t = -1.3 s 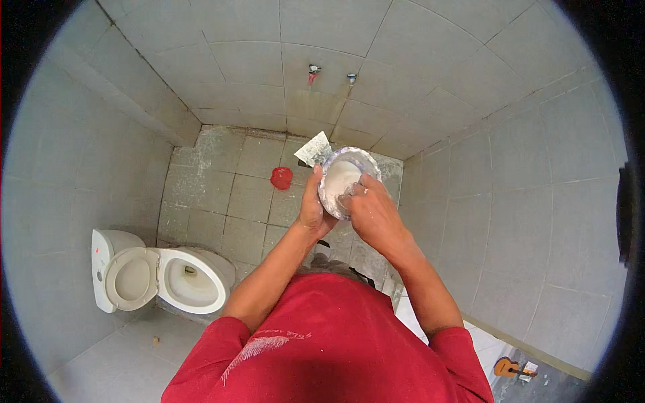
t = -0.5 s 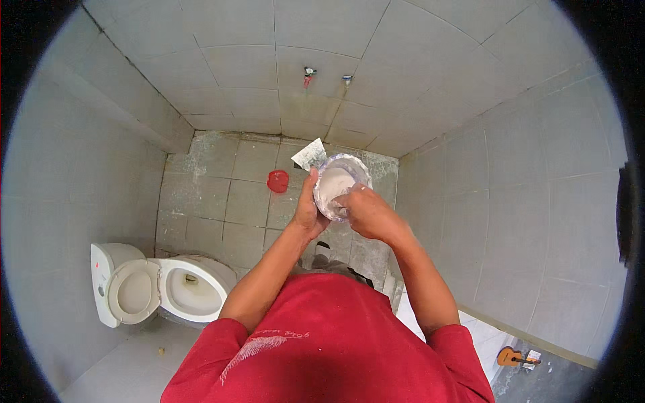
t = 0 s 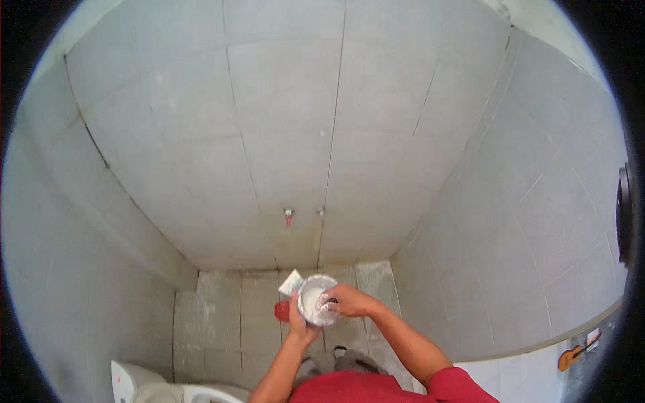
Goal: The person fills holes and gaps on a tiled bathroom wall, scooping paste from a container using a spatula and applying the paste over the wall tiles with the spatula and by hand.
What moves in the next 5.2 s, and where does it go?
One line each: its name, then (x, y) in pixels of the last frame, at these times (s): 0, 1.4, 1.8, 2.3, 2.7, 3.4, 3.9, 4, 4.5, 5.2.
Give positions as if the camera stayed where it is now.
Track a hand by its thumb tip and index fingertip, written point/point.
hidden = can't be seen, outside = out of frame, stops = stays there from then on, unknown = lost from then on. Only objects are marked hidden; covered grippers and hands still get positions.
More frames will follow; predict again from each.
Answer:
paste-covered wide spatula: (292, 284) (285, 287) (285, 292) (287, 293) (289, 294) (299, 285) (289, 295) stops
left hand: (293, 290)/(320, 283) (283, 294)/(302, 277) (283, 299)/(302, 281) (284, 299)/(306, 283) (285, 302)/(306, 283) (293, 294)/(315, 277) (285, 302)/(307, 284) (285, 301)/(307, 283) (282, 305)/(303, 287) (283, 306)/(302, 289)
right hand: (330, 307)/(322, 303) outside outside outside (383, 1)/outside outside outside outside outside outside

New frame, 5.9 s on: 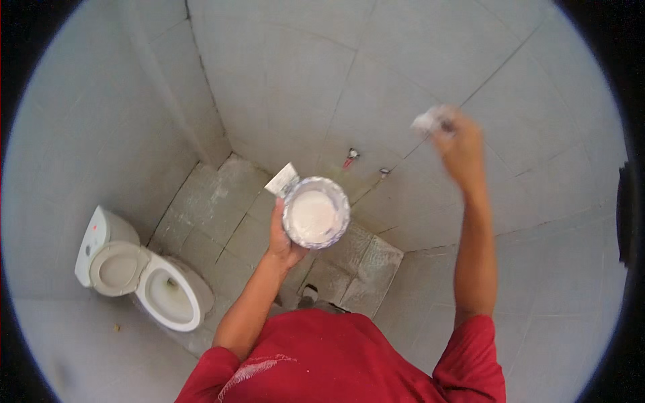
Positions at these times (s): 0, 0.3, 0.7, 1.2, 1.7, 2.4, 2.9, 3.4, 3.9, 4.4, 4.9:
round plastic container of white paste: (315, 213) (317, 214) (312, 212) (312, 212) (308, 218) (297, 214) (300, 211) (296, 213) (296, 214) (293, 216) (298, 219)
paste-covered wide spatula: (284, 182) (284, 182) (279, 184) (279, 184) (278, 189) (266, 195) (271, 192) (269, 194) (270, 195) (267, 197) (272, 200)
left hand: (273, 197)/(310, 189) (279, 195)/(316, 195) (277, 193)/(313, 193) (275, 191)/(317, 193) (272, 195)/(311, 193) (259, 199)/(294, 195) (267, 196)/(300, 194) (261, 199)/(295, 198) (263, 198)/(295, 196) (259, 200)/(292, 197) (264, 203)/(298, 202)
right hand: (427, 128)/(431, 120) (338, 219)/(327, 210) (328, 233)/(322, 229) (335, 226)/(324, 219) (326, 211)/(320, 204) unknown

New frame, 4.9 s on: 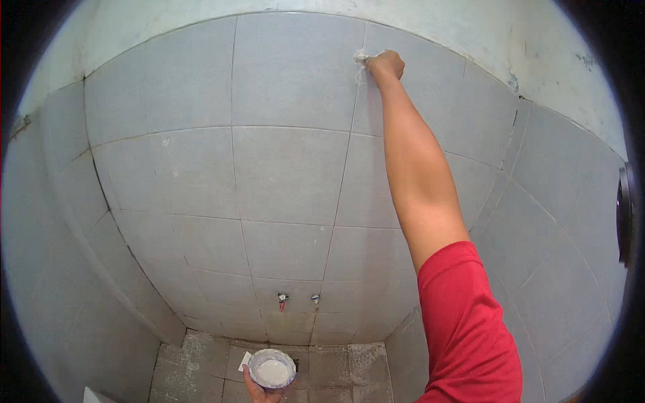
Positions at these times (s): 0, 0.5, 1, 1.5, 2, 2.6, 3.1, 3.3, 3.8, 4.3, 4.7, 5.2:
right hand: (364, 61)/(377, 62) (366, 57)/(376, 60) (373, 65)/(382, 64) (368, 62)/(383, 61) (363, 55)/(380, 58) (365, 56)/(381, 61) (365, 60)/(380, 65) (364, 63)/(378, 67) (372, 55)/(386, 63) (378, 47)/(412, 45) (374, 63)/(411, 47) (363, 62)/(393, 26)

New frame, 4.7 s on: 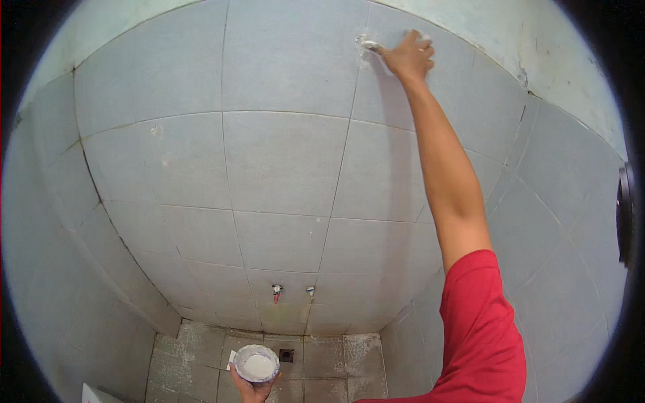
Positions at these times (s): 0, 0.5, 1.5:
right hand: (376, 48)/(416, 33) (364, 47)/(398, 11) (363, 34)/(413, 23)

